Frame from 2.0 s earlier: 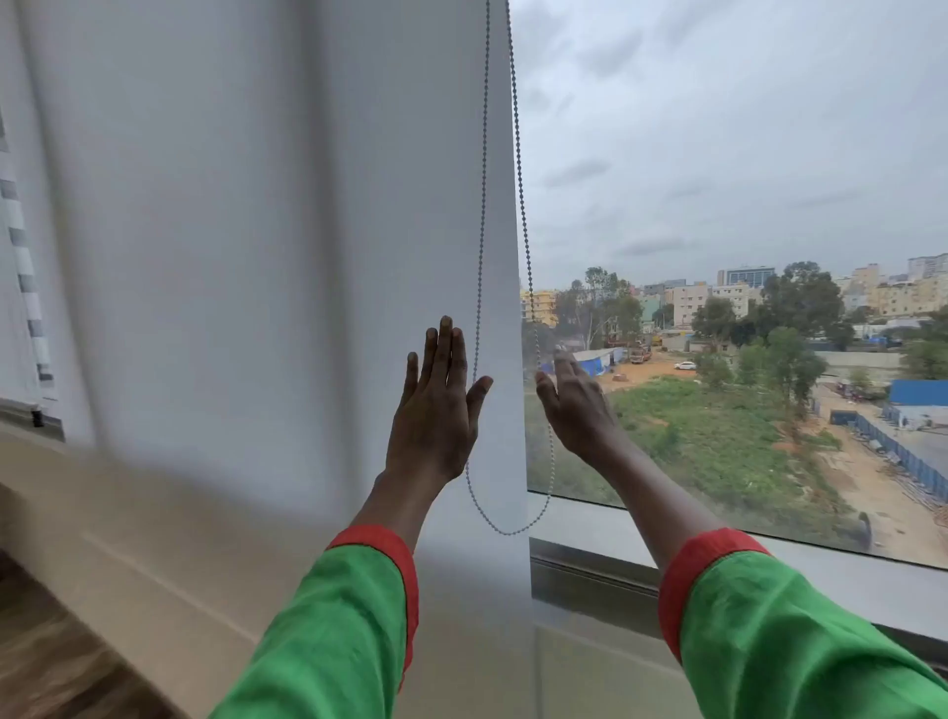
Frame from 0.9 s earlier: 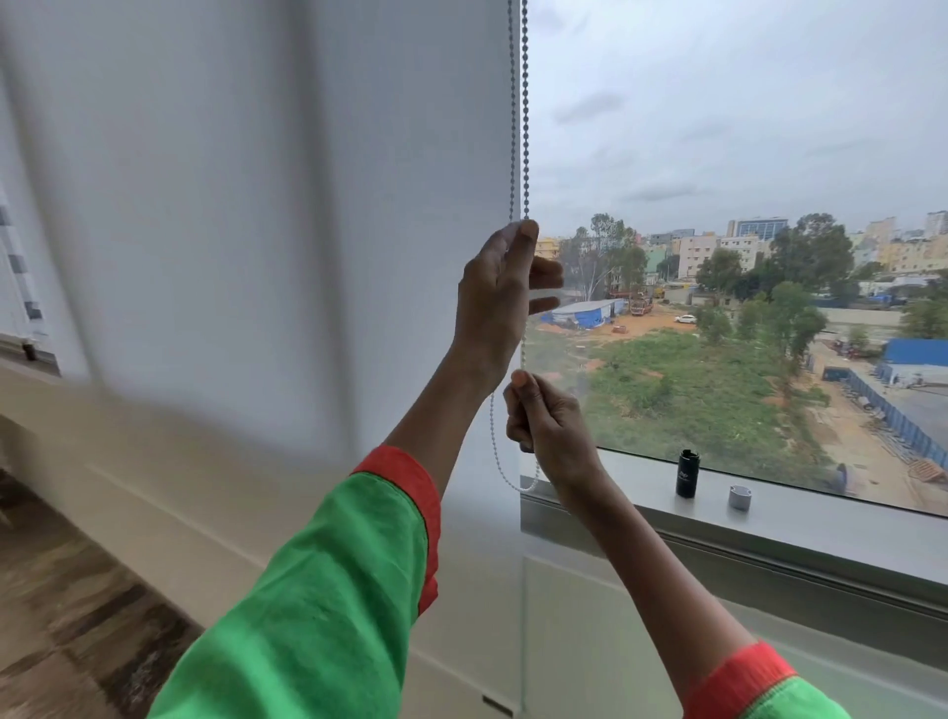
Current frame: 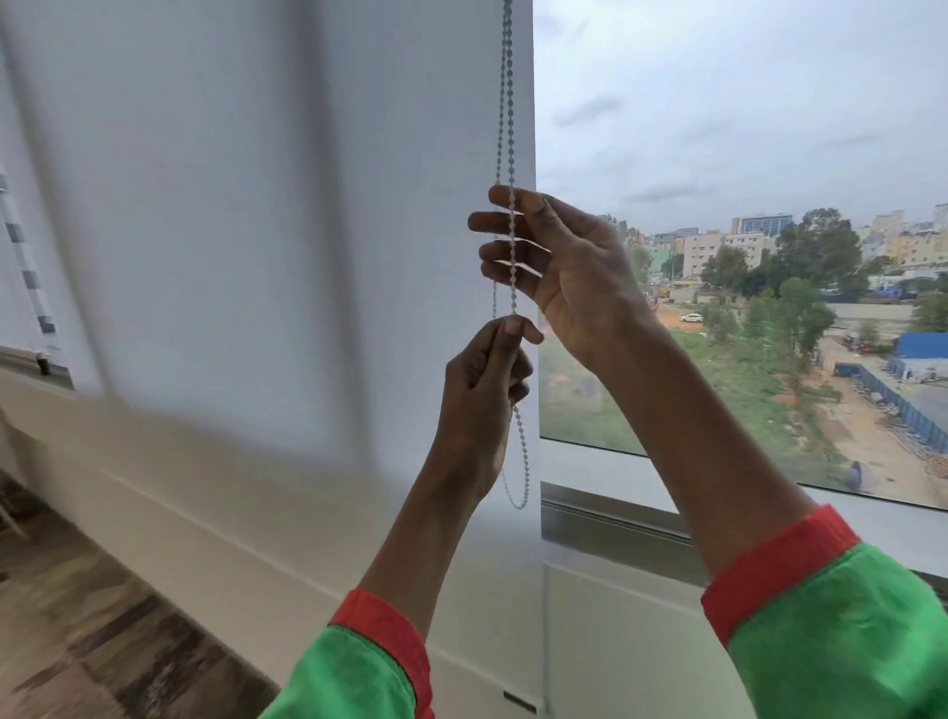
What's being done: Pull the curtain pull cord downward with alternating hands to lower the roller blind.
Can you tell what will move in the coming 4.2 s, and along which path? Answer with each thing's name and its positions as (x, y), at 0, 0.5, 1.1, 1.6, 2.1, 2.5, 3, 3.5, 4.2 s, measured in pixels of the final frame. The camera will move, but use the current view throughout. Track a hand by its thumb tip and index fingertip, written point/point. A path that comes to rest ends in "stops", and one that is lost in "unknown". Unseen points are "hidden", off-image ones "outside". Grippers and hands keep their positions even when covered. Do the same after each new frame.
beaded pull cord: (512, 289) (516, 275) (510, 293) (499, 279) (536, 288) (534, 285) (503, 273) (518, 280) (543, 270)
white roller blind: (289, 304) (290, 308) (304, 297) (292, 276) (294, 284) (294, 268) (292, 247) (297, 229) (302, 206)
left hand: (521, 324)/(552, 350) (495, 328)/(532, 329) (511, 186)/(542, 220) (504, 341)/(523, 387) (532, 405)/(558, 445) (480, 278)/(515, 278) (496, 221)/(529, 242) (516, 339)/(544, 364) (467, 318)/(506, 321)
right hand: (527, 206)/(489, 203) (516, 299)/(494, 295) (510, 408)/(491, 416) (534, 338)/(502, 330) (533, 275)/(509, 279) (527, 355)/(504, 360) (509, 448)/(486, 463) (542, 351)/(514, 332) (537, 340)/(521, 331)

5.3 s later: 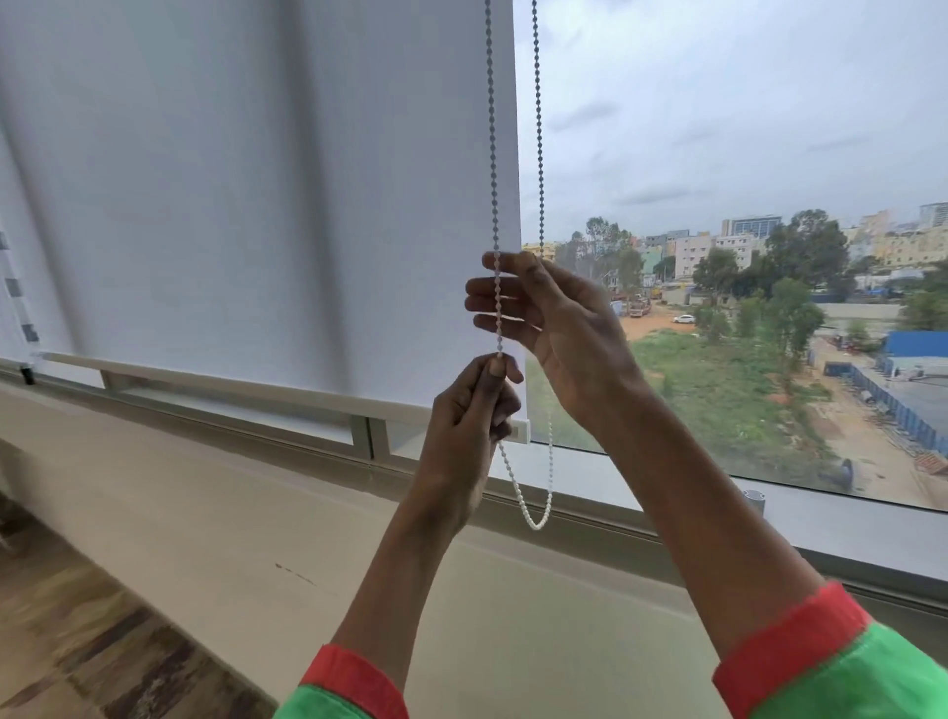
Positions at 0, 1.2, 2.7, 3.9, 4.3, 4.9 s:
beaded pull cord: (498, 297) (486, 275) (513, 275) (510, 264) (504, 249) (495, 280)
white roller blind: (274, 200) (256, 172) (246, 129) (233, 73) (234, 60) (201, 35)
left hand: (500, 361)/(526, 383) (490, 280)/(517, 295) (514, 219)/(538, 221) (473, 275)/(513, 272) (506, 250)/(530, 251) (500, 419)/(523, 430)
right hand: (517, 263)/(480, 264) (519, 431)/(488, 444) (519, 408)/(496, 409) (513, 375)/(490, 384) (517, 410)/(495, 418) (518, 255)/(484, 260)

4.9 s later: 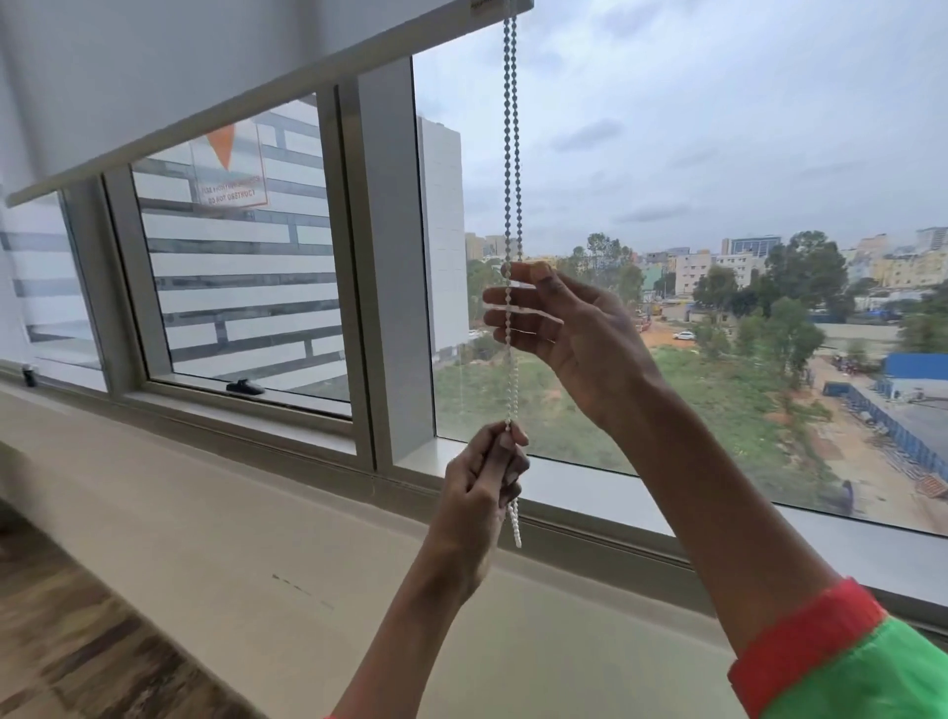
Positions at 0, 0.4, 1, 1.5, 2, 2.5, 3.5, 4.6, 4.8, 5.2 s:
beaded pull cord: (510, 297) (517, 281) (511, 262) (535, 280) (522, 270) (526, 247) (526, 271) (505, 257) (507, 251) (503, 264)
white roller blind: (237, 56) (224, 45) (172, 23) outside outside outside outside hidden hidden hidden
left hand: (511, 434)/(534, 446) (494, 402)/(530, 394) (515, 244)/(541, 244) (539, 393)/(564, 399) (482, 312)/(520, 304) (535, 232)/(567, 231) (483, 292)/(524, 282) (512, 400)/(536, 410) (468, 369)/(509, 371) (501, 194)/(537, 206)
right hand: (533, 273)/(500, 277) (513, 319)/(491, 321) (517, 428)/(496, 437) (557, 253)/(516, 256) (518, 312)/(496, 305) (533, 419)/(513, 426) (518, 329)/(499, 324) (505, 261)/(473, 265) (503, 278)/(475, 286) (502, 427)/(482, 444)

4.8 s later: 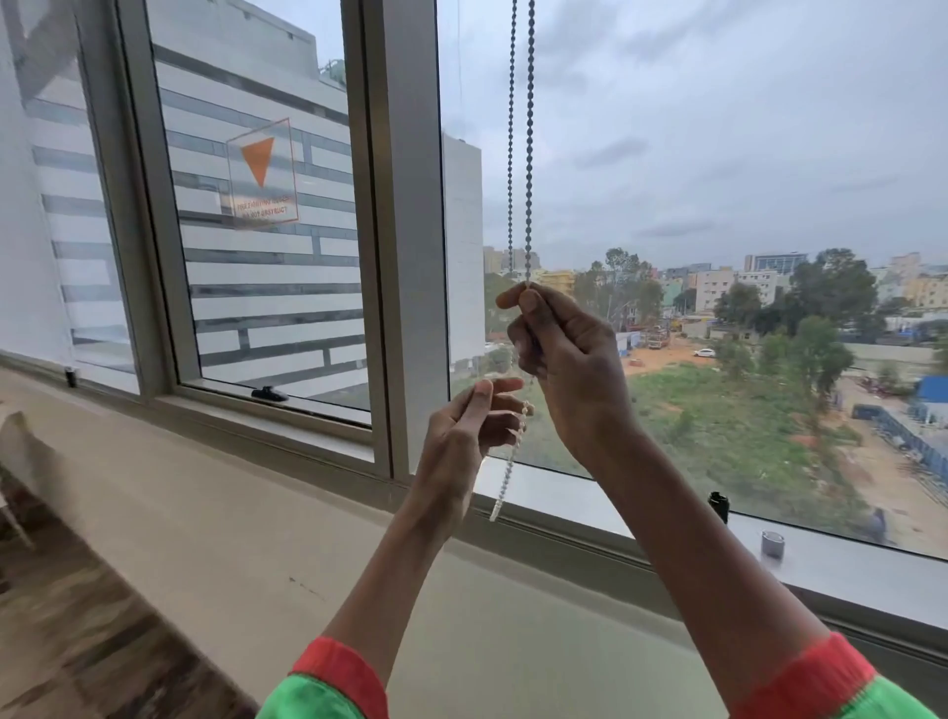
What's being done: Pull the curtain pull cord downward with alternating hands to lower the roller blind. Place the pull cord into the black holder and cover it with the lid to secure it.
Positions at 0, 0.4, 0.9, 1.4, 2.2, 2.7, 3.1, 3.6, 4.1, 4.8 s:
beaded pull cord: (527, 274) (524, 286) (515, 300) (529, 277) (517, 298) (525, 299) (516, 298) (509, 338) (493, 363) (534, 378)
black cord holder: (720, 507) (720, 507) (720, 507) (720, 507) (720, 507) hidden hidden hidden (724, 511) (583, 557)
left hand: (488, 382)/(527, 385) (523, 222)/(556, 233) (522, 350)/(547, 363) (535, 413)/(563, 430) (520, 254)/(549, 263) (528, 260)/(559, 268) (516, 303)/(548, 314) (511, 415)/(537, 430) (500, 467)/(523, 485) (547, 533)/(548, 523)
right hand: (524, 299)/(497, 305) (519, 437)/(500, 452) (551, 410)/(507, 424) (527, 282)/(502, 286) (527, 431)/(504, 442) (549, 265)/(511, 275) (562, 318)/(544, 309) (695, 496)/(685, 478) (707, 519)/(726, 482) (569, 575)/(601, 514)

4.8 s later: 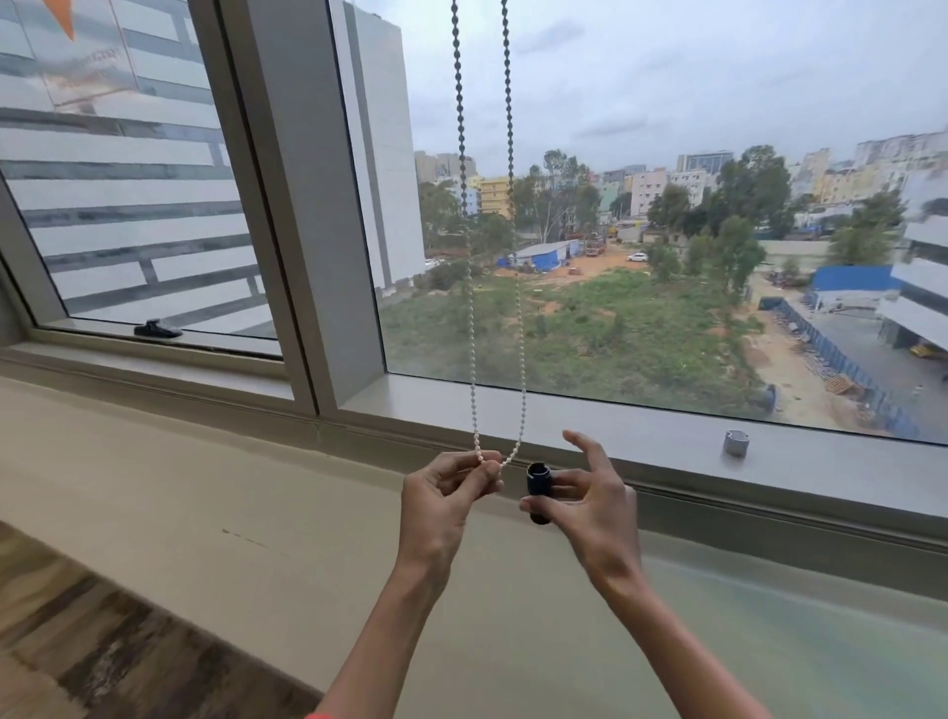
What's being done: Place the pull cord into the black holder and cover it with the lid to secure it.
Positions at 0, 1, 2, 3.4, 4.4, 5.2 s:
beaded pull cord: (470, 282) (474, 294) (406, 292) (402, 275) (383, 298) (378, 298)
black cord holder: (539, 491) (465, 486) (477, 469) (493, 451) (473, 461) (479, 471)
silver holder lid: (736, 443) (736, 443) (736, 443) (583, 416) (489, 420) (493, 421)
left hand: (496, 468)/(497, 457) (480, 478)/(479, 467) (505, 469)/(494, 450) (514, 447)/(508, 432) stops
right hand: (524, 510)/(558, 437) (466, 488)/(518, 422) (484, 481)/(533, 395) (584, 427)/(579, 402) (496, 425)/(471, 400) (507, 417)/(476, 399)

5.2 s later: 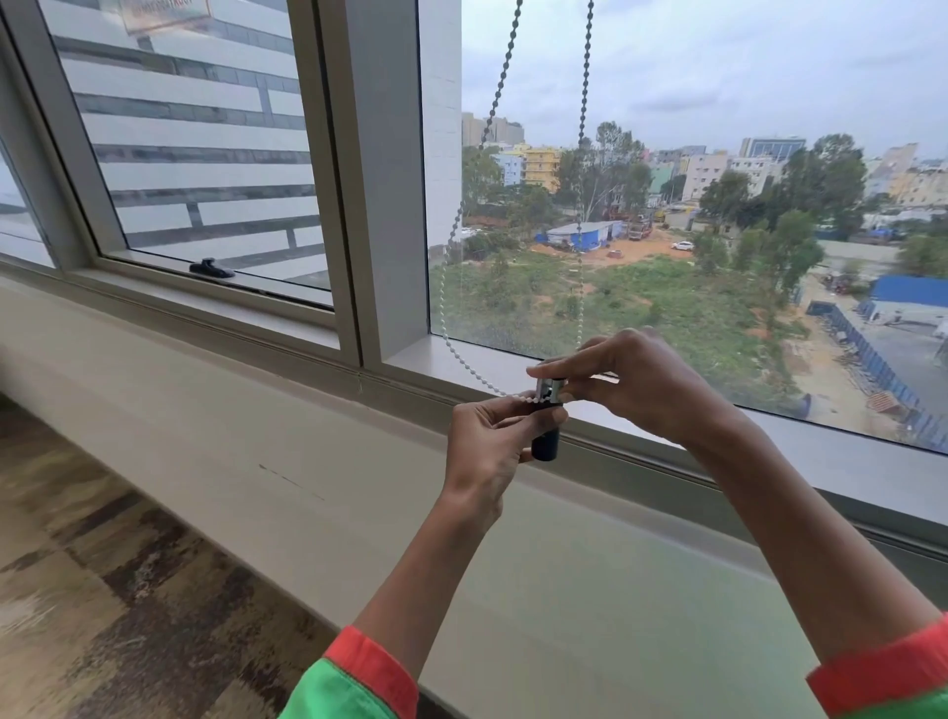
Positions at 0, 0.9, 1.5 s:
black cord holder: (545, 434) (545, 410) (544, 430)
silver holder lid: (548, 390) (562, 384) (571, 405)
left hand: (566, 414)/(562, 401) (571, 425)/(528, 388) (576, 442)/(525, 402)
right hand: (564, 387)/(535, 365) (571, 400)/(555, 373) (578, 418)/(552, 382)

